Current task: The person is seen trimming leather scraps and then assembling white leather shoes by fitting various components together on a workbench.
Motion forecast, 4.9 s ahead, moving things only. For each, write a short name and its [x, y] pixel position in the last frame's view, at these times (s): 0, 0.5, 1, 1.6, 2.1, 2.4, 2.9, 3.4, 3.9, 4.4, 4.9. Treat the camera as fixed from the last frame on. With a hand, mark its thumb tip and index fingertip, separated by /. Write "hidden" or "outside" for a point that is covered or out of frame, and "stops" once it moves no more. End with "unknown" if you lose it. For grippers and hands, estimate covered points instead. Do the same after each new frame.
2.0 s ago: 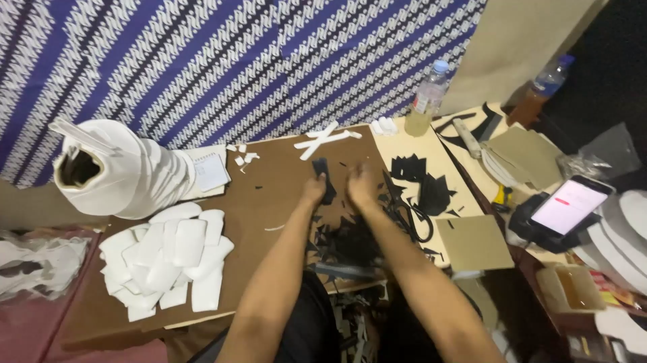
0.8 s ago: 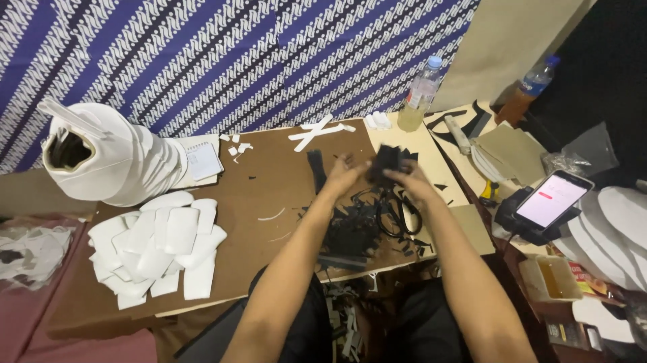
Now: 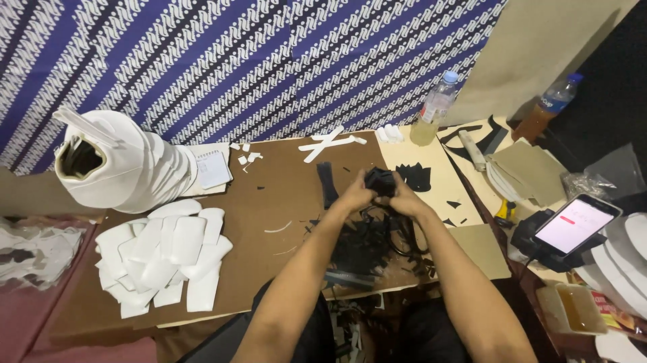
stack of long black strips: [328, 184] [328, 186] [328, 179] [329, 176] [328, 172] [329, 173] [329, 170] [330, 171] [331, 177] stops
stack of pointed black pieces: [380, 183] [371, 174] [355, 177] [359, 179] [429, 176] [421, 158] [388, 145] [416, 162] [404, 154] stops
left hand: [382, 196]/[367, 169] [330, 166]/[310, 173] [336, 186]/[327, 183] [332, 190]/[320, 182] [331, 194]/[317, 176] [332, 194]/[323, 181] [333, 197]/[323, 182] [331, 196]/[321, 183] [337, 175]/[330, 187] [315, 152]/[319, 167] [333, 174]/[335, 176]
right hand: [377, 208]/[388, 173] [371, 174]/[376, 176] [352, 175]/[364, 179] [356, 178]/[367, 182] [434, 174]/[438, 179] [421, 157]/[424, 162] [387, 153]/[399, 147] [417, 168]/[423, 167] [409, 150]/[422, 159] [337, 167]/[339, 175] [336, 165]/[339, 171]

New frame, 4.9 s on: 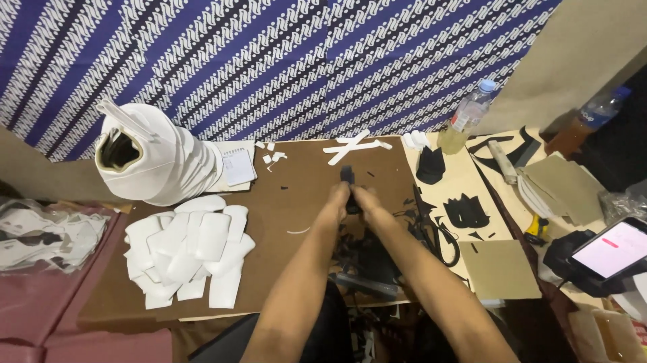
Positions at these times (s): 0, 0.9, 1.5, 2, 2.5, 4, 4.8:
stack of long black strips: [350, 190] [463, 158] [446, 165] [445, 164] [448, 171] stops
stack of pointed black pieces: [466, 212] [466, 212] [466, 212] [466, 212] [466, 212] [413, 223] [410, 208]
left hand: [349, 183]/[350, 184] [352, 173]/[347, 178] [349, 178]/[339, 181] [348, 178]/[341, 181] [348, 182]/[341, 183] [397, 197]/[396, 200] [388, 177]/[400, 185]
right hand: [353, 175]/[356, 181] [464, 154]/[466, 159] [445, 159]/[447, 168] [443, 161]/[448, 170] [461, 162]/[461, 170] [402, 207]/[405, 198] [404, 206]/[412, 196]

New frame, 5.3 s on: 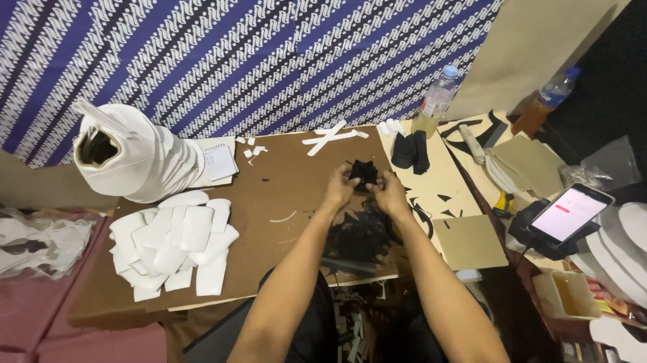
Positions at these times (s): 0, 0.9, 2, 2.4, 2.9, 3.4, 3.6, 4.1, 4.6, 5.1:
stack of pointed black pieces: [363, 174] [359, 183] [349, 173] [356, 175] [356, 177] [361, 173] [360, 179] stops
left hand: [359, 179]/[354, 169] [360, 186]/[346, 173] [349, 171]/[337, 168] [358, 176]/[352, 172] [354, 180]/[350, 170] [364, 180]/[358, 167] [359, 184]/[353, 174] [357, 186]/[354, 178] [363, 181]/[362, 184] [362, 178]/[354, 175]
right hand: [365, 185]/[373, 179] [359, 188]/[371, 174] [346, 182]/[343, 186] [346, 190]/[347, 190] [353, 183]/[350, 183] [353, 188]/[351, 186] [359, 197]/[354, 190] [355, 195]/[355, 194] [355, 198]/[357, 188] [353, 197]/[359, 195]

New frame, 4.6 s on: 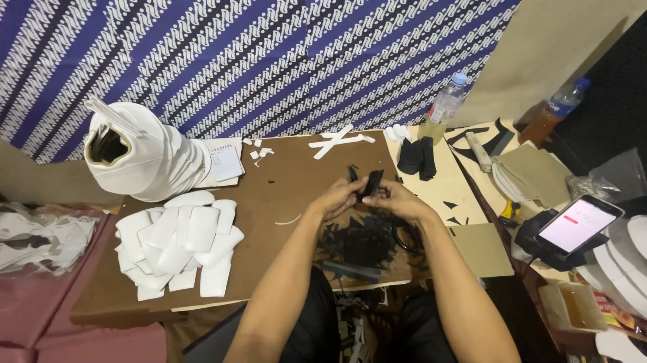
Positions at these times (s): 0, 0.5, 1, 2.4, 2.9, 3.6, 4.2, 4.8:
stack of pointed black pieces: [369, 184] [367, 181] [366, 181] [411, 152] [415, 154] [417, 160] stops
black scissors: [404, 231] [404, 231] [404, 231] [404, 231] [404, 231] [418, 239] [411, 233] [382, 191]
pile of black scraps: [359, 242] [359, 242] [359, 242] [359, 242] [359, 242] [359, 242] [359, 242] [365, 264]
long dark grey offcut strip: [351, 270] [351, 270] [351, 270] [351, 270] [351, 270] [351, 270] [358, 305] hidden
left hand: [369, 184]/[367, 187] [368, 181]/[360, 178] [363, 181]/[351, 181] [366, 167]/[362, 176] [366, 181]/[364, 181] [368, 252]/[347, 208] [377, 286]/[357, 236] [397, 265]/[393, 251]
right hand: [360, 200]/[362, 191] [358, 200]/[365, 198] [357, 198]/[366, 186] [415, 156]/[417, 154] [421, 154]/[425, 154] [405, 238]/[422, 224] [425, 241]/[423, 227] [390, 200]/[389, 185]

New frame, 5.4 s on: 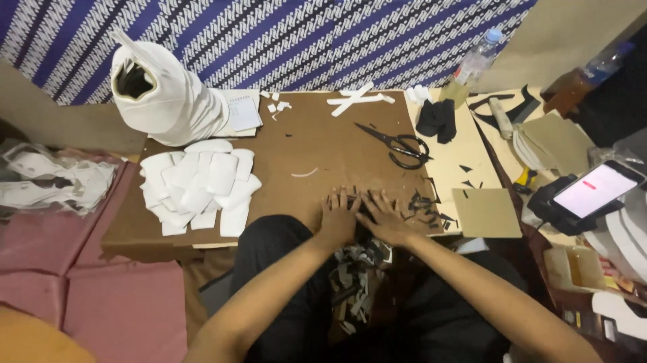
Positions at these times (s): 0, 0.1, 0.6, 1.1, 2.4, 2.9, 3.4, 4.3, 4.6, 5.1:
pile of black scraps: [360, 220] [363, 235] [353, 278] stops
white shoe upper with straps: [150, 85] [150, 85] [150, 85] [150, 85] [150, 85] [150, 85] [150, 85] [150, 85] [154, 85] [175, 74]
left hand: [358, 229]/[360, 195] [357, 228]/[356, 206] [366, 208]/[366, 200] [392, 232]/[393, 200] [394, 264]/[394, 244] [388, 257]/[379, 257] [383, 256]/[379, 250] [82, 117]/[96, 126] [112, 77]/[146, 95] [139, 72]/[165, 95]
right hand: [355, 215]/[360, 196] [358, 232]/[360, 209] [381, 210]/[384, 190] [425, 200]/[424, 195] [417, 258]/[411, 256] [404, 215]/[405, 209] [466, 202]/[476, 199] [304, 182]/[309, 165] [163, 90]/[201, 78] [205, 89]/[212, 92]

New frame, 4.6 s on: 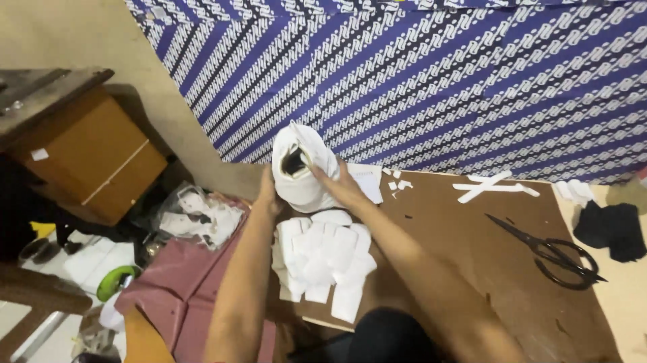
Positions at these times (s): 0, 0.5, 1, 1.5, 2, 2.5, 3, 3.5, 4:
stack of white shoe uppers: [311, 182] [322, 178] [381, 166] [402, 192] [404, 191] [409, 190] [406, 185] [423, 187] [423, 187]
white shoe upper with straps: [301, 161] [317, 151] [402, 134] [416, 166] [424, 162] [435, 158] [482, 136] [506, 283] [523, 277]
left hand: [272, 153]/[289, 165] [293, 150]/[304, 167] [356, 165]/[370, 165] [420, 209]/[433, 211] [445, 221]/[458, 222] [412, 178]/[413, 184] [408, 189]/[413, 194] [504, 249]/[485, 243] [509, 257]/[496, 251]
right hand: [312, 170]/[339, 158] [339, 167]/[342, 167] [443, 130]/[432, 120] [452, 123]/[445, 119] [443, 148]/[448, 130] [466, 132]/[484, 124] [541, 102]/[530, 84] [583, 241]/[588, 229] [503, 283]/[538, 271]

